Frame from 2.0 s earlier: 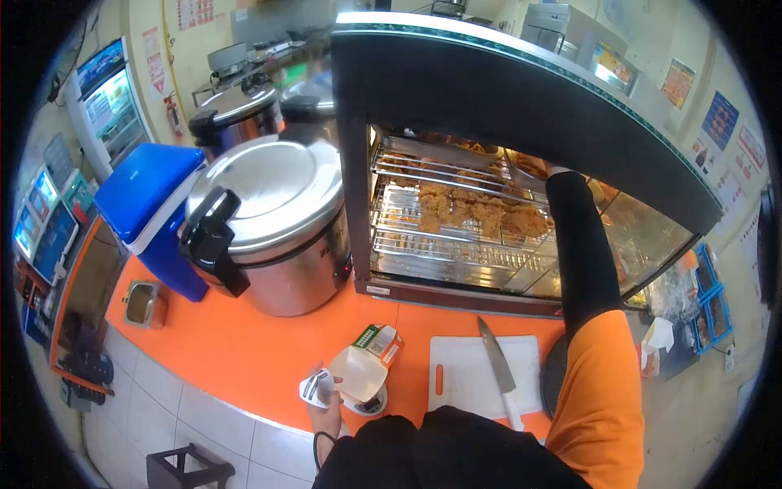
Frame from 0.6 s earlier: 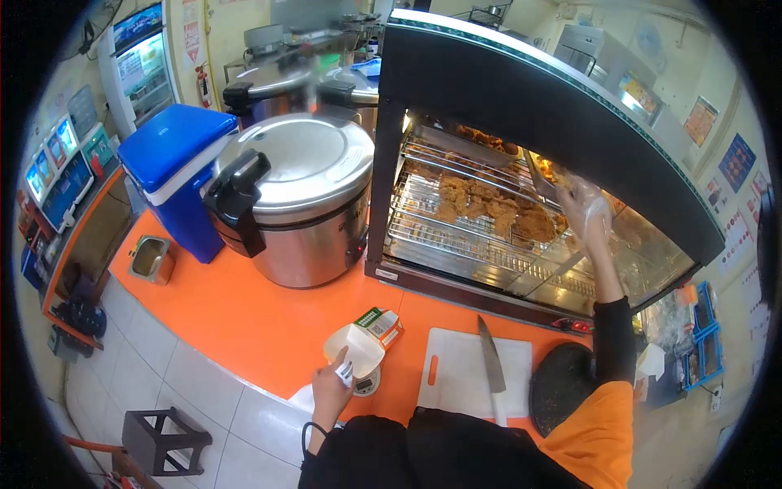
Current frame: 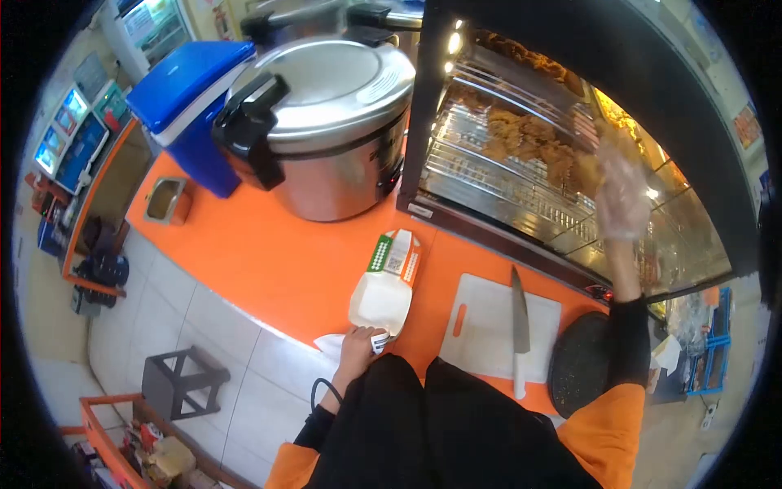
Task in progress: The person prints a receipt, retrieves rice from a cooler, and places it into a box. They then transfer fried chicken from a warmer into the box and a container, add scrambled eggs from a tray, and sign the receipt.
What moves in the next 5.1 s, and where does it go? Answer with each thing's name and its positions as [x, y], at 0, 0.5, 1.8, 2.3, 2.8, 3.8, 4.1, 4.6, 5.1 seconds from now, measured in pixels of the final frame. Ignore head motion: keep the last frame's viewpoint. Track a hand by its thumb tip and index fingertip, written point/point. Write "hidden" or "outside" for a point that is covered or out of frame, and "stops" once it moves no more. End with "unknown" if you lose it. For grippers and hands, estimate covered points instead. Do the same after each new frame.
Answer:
white paper receipt: [378, 342] [380, 346] [369, 336] [372, 337] [370, 336] [330, 317] [334, 322] [333, 304] [322, 312]
left hand: [382, 347]/[382, 333] [381, 344]/[383, 332] [374, 339]/[376, 327] [378, 343]/[380, 325] [374, 339]/[377, 324] [347, 320]/[339, 310] [352, 322]/[347, 312] [348, 307]/[344, 299] [336, 314]/[332, 304]
right hand: [595, 182]/[597, 162] [415, 297]/[398, 282] [614, 129]/[620, 126] [614, 135]/[623, 135] [614, 113]/[620, 115] [396, 311]/[389, 296] [417, 299]/[416, 272] [614, 141]/[612, 126] [607, 125]/[606, 121]

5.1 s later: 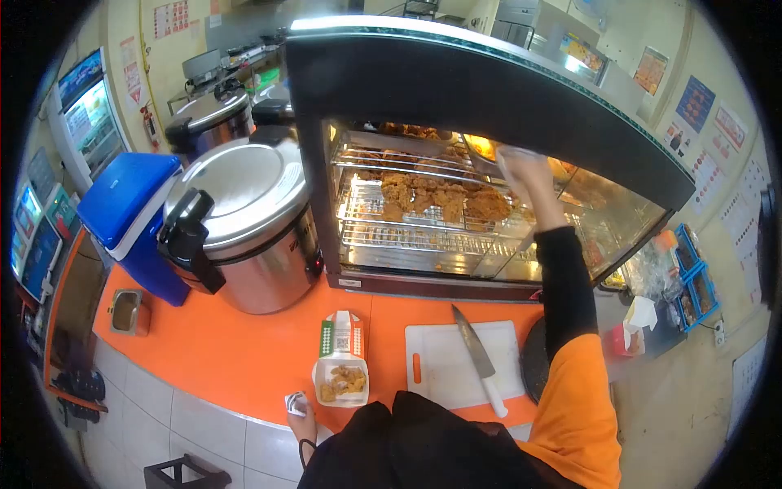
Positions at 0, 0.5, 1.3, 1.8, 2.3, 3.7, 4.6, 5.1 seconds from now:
white paper receipt: [296, 405] [300, 403] [304, 403] [318, 411] [322, 416] [308, 412] [282, 403] [421, 384]
small green and orange clamshell box: [341, 363] [341, 363] [341, 363] [341, 363] [341, 363] [341, 363] [355, 366] [457, 376]
handful of small fried chicken pieces: [342, 383] [342, 383] [342, 383] [342, 383] [342, 383] [342, 383] [362, 386] [464, 401]
left hand: [309, 403]/[302, 396] [312, 400]/[307, 395] [317, 399]/[311, 393] [330, 411]/[323, 404] [338, 413]/[330, 406] [323, 408]/[316, 402] [250, 376]/[276, 364] [400, 347]/[426, 329]
right hand: [498, 153]/[498, 149] [494, 158]/[504, 140] [505, 157]/[501, 139] [464, 256]/[448, 246] [375, 374]/[360, 364] [502, 135]/[502, 139] [389, 390]/[388, 382] [490, 415]/[488, 402]

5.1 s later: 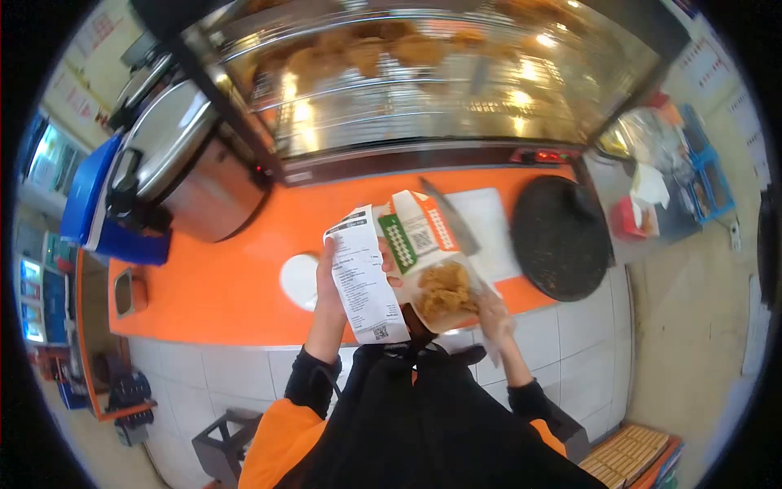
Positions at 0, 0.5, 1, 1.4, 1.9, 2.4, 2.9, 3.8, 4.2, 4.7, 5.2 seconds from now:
white paper receipt: [364, 276] [608, 255] [649, 203] [660, 190] [682, 197] [685, 196] [667, 200] [676, 208] [655, 212] [631, 207] [573, 173]
small green and orange clamshell box: [430, 263] [628, 292] [644, 219] [659, 203] stops
handful of small fried chicken pieces: [445, 291] [623, 317] [644, 236] [662, 216] stops
green vegetable garnish: hidden hidden hidden hidden hidden hidden hidden [676, 126] [662, 194] [645, 192] [645, 192]
clear plastic spoon: hidden hidden hidden hidden [633, 131] [633, 131] [633, 131] [633, 131] [633, 131] [633, 131] [587, 133]
left hand: [326, 236]/[360, 211] [605, 213]/[616, 207] [642, 171]/[648, 166] [653, 163]/[652, 153] [681, 178]/[672, 159] [681, 181]/[678, 166] [664, 191]/[660, 177] [675, 196]/[662, 172] [653, 202]/[640, 178] [629, 191]/[610, 170] [579, 147]/[565, 148]
right hand: [477, 305]/[473, 290] [638, 332]/[636, 325] [659, 240]/[653, 240] [663, 204]/[662, 194] [631, 213]/[624, 209] [676, 141]/[673, 134] [657, 125]/[652, 123] [677, 127]/[673, 123] [658, 193]/[655, 187] [614, 139]/[604, 129] [580, 122]/[576, 104]

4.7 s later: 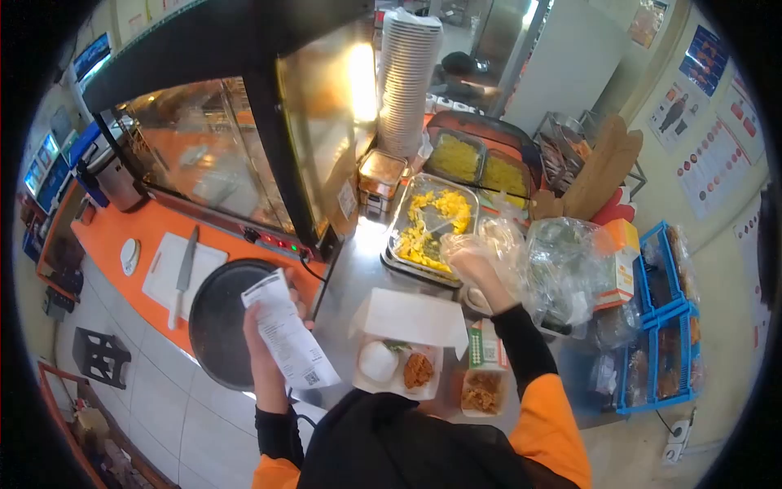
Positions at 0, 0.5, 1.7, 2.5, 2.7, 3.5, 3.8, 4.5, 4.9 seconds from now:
white paper receipt: [288, 333] [365, 283] [390, 284] [385, 286] [385, 286] [384, 283] [382, 284] [347, 305] [349, 295]
large white and red meal box: [403, 348] [403, 348] [403, 348] [403, 348] [403, 348] [403, 348] [403, 348] [390, 337] [391, 343]
small dark measuring cup: [442, 229] hidden [437, 256] [436, 239] [439, 236] [426, 251] [444, 243] [430, 328] [432, 333]
clear plastic spoon: [422, 229] [410, 241] [424, 245] [419, 243] [420, 242] [421, 243] [429, 231] stops
portion of scrambled eggs: hidden hidden hidden hidden hidden hidden [441, 245] [425, 333] [427, 337]
left hand: [259, 301]/[290, 274] [391, 256]/[381, 253] [399, 257]/[397, 258] [398, 263]/[395, 266] [398, 263]/[396, 266] [395, 259]/[392, 257] [393, 298]/[392, 285] [355, 311]/[350, 294] [354, 301]/[354, 292]
right hand: [453, 260]/[445, 243] [438, 231]/[443, 207] [445, 271]/[445, 250] [438, 251]/[445, 234] [443, 247]/[448, 233] [430, 270]/[435, 250] [440, 262]/[444, 246] [417, 333]/[437, 324] [421, 339]/[440, 325]

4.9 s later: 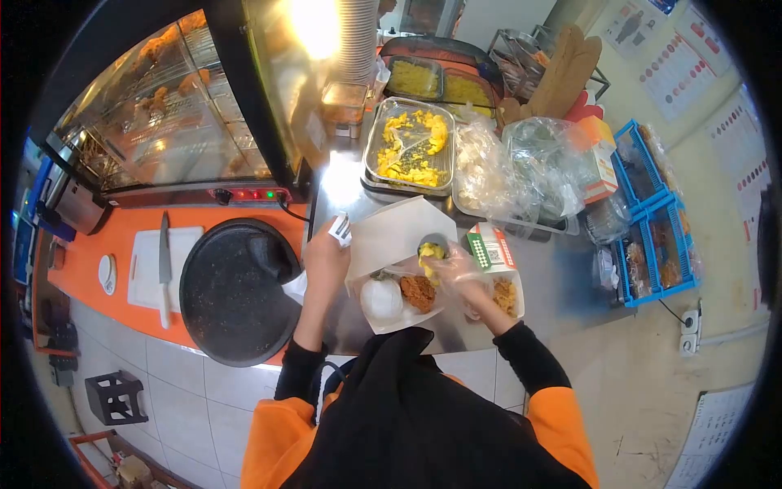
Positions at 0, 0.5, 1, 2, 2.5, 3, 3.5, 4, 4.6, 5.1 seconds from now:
white paper receipt: [338, 230] [320, 306] [286, 257] [389, 243] [533, 285] [544, 311] [508, 302] [384, 314] [304, 343] [327, 322]
small dark measuring cup: [433, 251] [435, 253] [467, 200] hidden hidden hidden hidden hidden hidden hidden
dark red sauce packet: hidden hidden hidden hidden hidden hidden [617, 226] [544, 261] [442, 280] [441, 290]
left hand: [346, 235]/[343, 226] [376, 292]/[374, 295] [303, 283]/[304, 233] [343, 182]/[385, 156] [530, 243]/[534, 232] [535, 294]/[546, 287] [493, 281]/[505, 266] [370, 286]/[387, 262] [280, 337]/[288, 303] [338, 327]/[338, 296]
right hand: [423, 261]/[437, 243] [442, 273]/[439, 244] [455, 215]/[464, 194] [444, 309]/[432, 304] [563, 270]/[558, 266] [604, 231]/[604, 232] [617, 233]/[616, 234] [554, 259]/[558, 263] [444, 284]/[451, 285] [478, 276]/[475, 257]

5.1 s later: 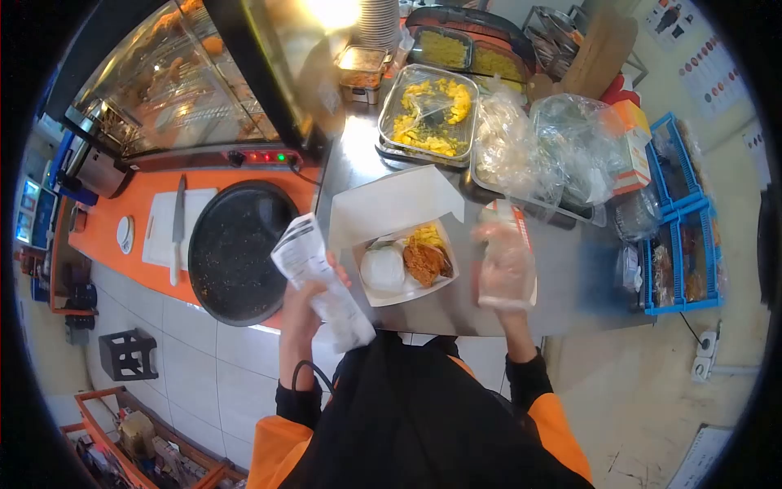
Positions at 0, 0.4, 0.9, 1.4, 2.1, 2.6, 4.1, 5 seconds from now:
white paper receipt: [320, 281] [451, 259] [297, 96] [332, 283] [457, 455] outside outside outside
small green and orange clamshell box: [506, 251] [506, 251] [506, 251] [504, 260] [468, 324] outside outside outside
large white and red meal box: [400, 241] [400, 241] [400, 241] [382, 250] [437, 429] outside outside outside
handful of small fried chicken pieces: [518, 267] [518, 267] [518, 267] [504, 284] [492, 315] outside outside outside
green vegetable garnish: [380, 243] [380, 243] [380, 243] [363, 253] [426, 435] outside outside outside
portion of scrambled eggs: [425, 235] [425, 235] [425, 235] [408, 242] [416, 402] outside outside outside
dark red sauce packet: [445, 263] [445, 263] [445, 263] [432, 269] [447, 389] outside outside outside
left hand: [329, 287]/[335, 255] [473, 269]/[452, 225] [326, 118]/[295, 90] [345, 293]/[339, 289] [460, 444]/[451, 438] outside outside outside
right hand: [484, 249]/[482, 228] [462, 219]/[472, 196] [522, 272]/[533, 252] [530, 274]/[525, 270] [487, 283]/[469, 273] outside outside outside

